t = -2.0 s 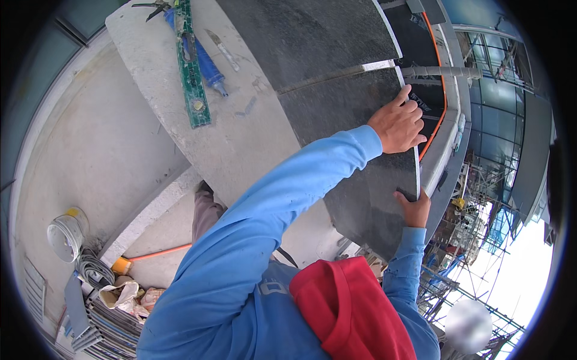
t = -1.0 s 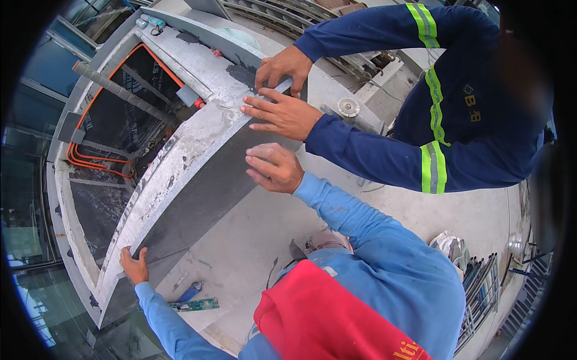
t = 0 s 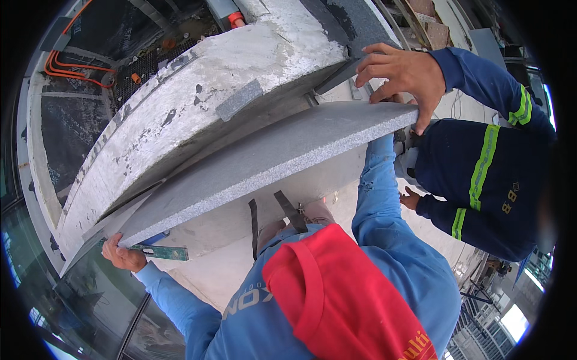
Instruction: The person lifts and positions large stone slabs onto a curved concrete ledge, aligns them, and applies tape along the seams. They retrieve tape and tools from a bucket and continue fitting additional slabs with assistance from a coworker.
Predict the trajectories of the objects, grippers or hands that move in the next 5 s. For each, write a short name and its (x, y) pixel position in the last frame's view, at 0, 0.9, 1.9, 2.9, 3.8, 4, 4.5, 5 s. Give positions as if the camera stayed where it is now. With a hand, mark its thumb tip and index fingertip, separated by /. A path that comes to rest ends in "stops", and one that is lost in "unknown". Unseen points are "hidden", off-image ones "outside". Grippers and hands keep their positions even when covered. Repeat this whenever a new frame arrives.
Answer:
large dark gray stone slab: (261, 162) (256, 176) (213, 186) (206, 177) (179, 165) (159, 206) (164, 204) (182, 184)
left hand: (116, 249)/(115, 235) (113, 267)/(120, 259) (101, 254)/(108, 248) (89, 231)/(87, 220) (82, 210)/(83, 209) (83, 209)/(85, 208) (80, 216)/(83, 216) (75, 212)/(81, 211)
right hand: (406, 127)/(374, 95) (421, 119)/(399, 102) (427, 99)/(409, 91) (397, 67)/(395, 64) (401, 58)/(406, 61) (242, 112)/(250, 73) (154, 145)/(178, 99) (156, 134)/(180, 74)

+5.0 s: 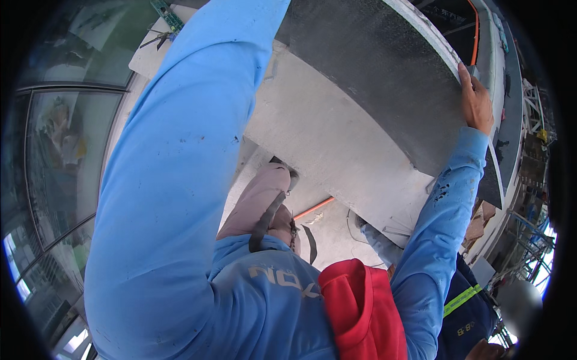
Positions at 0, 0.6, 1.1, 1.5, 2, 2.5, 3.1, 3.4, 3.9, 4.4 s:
large dark gray stone slab: (397, 76) (382, 61) (377, 53) (372, 47) (359, 36) (362, 35) (418, 93) (416, 99) (397, 78) (396, 78)
right hand: (458, 67)/(470, 77) (451, 57)/(463, 65) (393, 42)/(429, 48) (384, 38)/(423, 45) (389, 36)/(422, 43) (384, 28)/(420, 35) (367, 11)/(405, 19) (369, 10)/(409, 10) (236, 208)/(252, 214) (260, 247)/(272, 255)

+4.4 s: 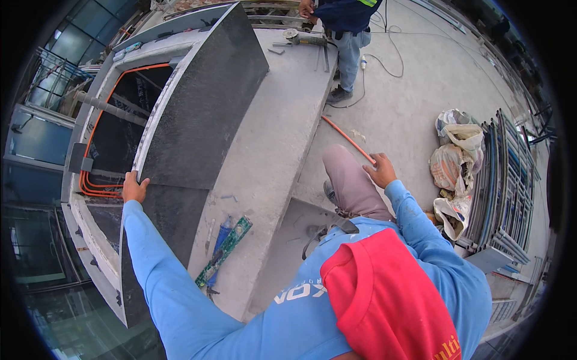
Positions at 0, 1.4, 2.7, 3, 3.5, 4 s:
large dark gray stone slab: (200, 112) (215, 100) (215, 103) (221, 100) (214, 93) (214, 106)
left hand: (147, 179)/(135, 172) (173, 124)/(161, 125) (176, 121)/(161, 123) (178, 123)/(166, 125) (178, 115)/(167, 118) (178, 115)/(166, 117)
right hand: (364, 167)/(371, 155) (267, 87)/(265, 91) (257, 97)/(259, 102) (262, 88)/(260, 92) (260, 82)/(255, 87) (257, 98)/(257, 103)

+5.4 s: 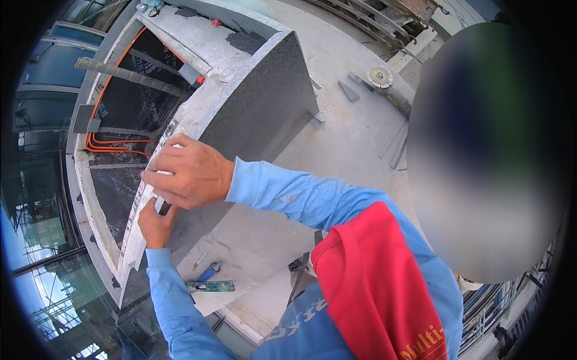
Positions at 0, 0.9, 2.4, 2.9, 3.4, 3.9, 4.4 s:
large dark gray stone slab: (239, 135) (217, 186) (212, 151) (218, 147) (211, 130) (222, 141) (218, 188)
left hand: (179, 202)/(158, 198) (143, 251)/(131, 250) (136, 234)/(119, 224) (140, 236)/(124, 227) (134, 235)/(114, 229) (139, 239)/(124, 232) (145, 236)/(130, 226)
right hand: (165, 188)/(154, 168) (159, 168)/(171, 156) (327, 297)/(332, 295) (343, 282)/(348, 279) (328, 285)/(332, 284) (341, 293)/(345, 289) (329, 315)/(334, 313)

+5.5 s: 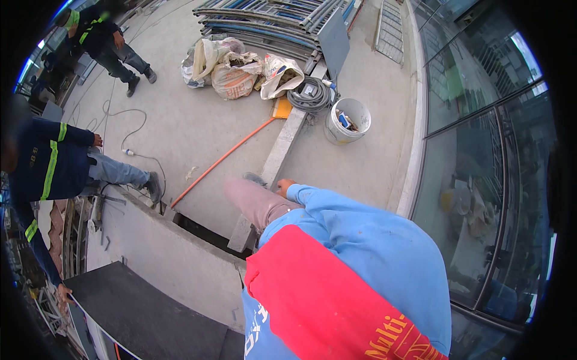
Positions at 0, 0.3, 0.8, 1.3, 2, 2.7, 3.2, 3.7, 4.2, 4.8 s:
large dark gray stone slab: (140, 315) (140, 315) (141, 315) (139, 321) (135, 321) (131, 320) (139, 316) (141, 331) (145, 337) (147, 338)
right hand: (277, 193)/(278, 187) (287, 194)/(288, 188) (277, 190)/(278, 186) (187, 155)/(187, 154) (195, 244)/(198, 246) (198, 237)/(202, 238) (184, 225)/(186, 227) (195, 230)/(196, 234) (193, 242)/(195, 247) (188, 261)/(191, 265)

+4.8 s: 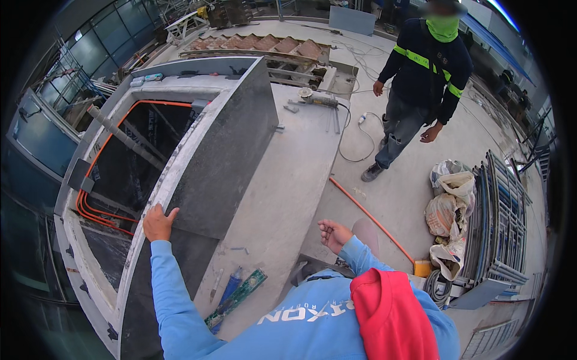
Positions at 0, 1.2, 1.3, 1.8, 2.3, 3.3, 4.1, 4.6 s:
large dark gray stone slab: (221, 157) (223, 140) (222, 150) (212, 168) (228, 158) (192, 199) (184, 183) (173, 172)
left hand: (176, 210)/(160, 212) (180, 216)/(161, 221) (181, 216)/(163, 221) (183, 208)/(167, 212) (156, 253)/(141, 241) (154, 255)/(143, 255) (123, 322)/(117, 324) (77, 286)/(73, 284)
right hand: (325, 220)/(320, 223) (205, 124)/(202, 120) (204, 125)/(204, 123) (207, 120)/(210, 117) (218, 109)/(221, 109) (147, 215)/(156, 206) (168, 192)/(175, 187) (173, 192)/(181, 188)

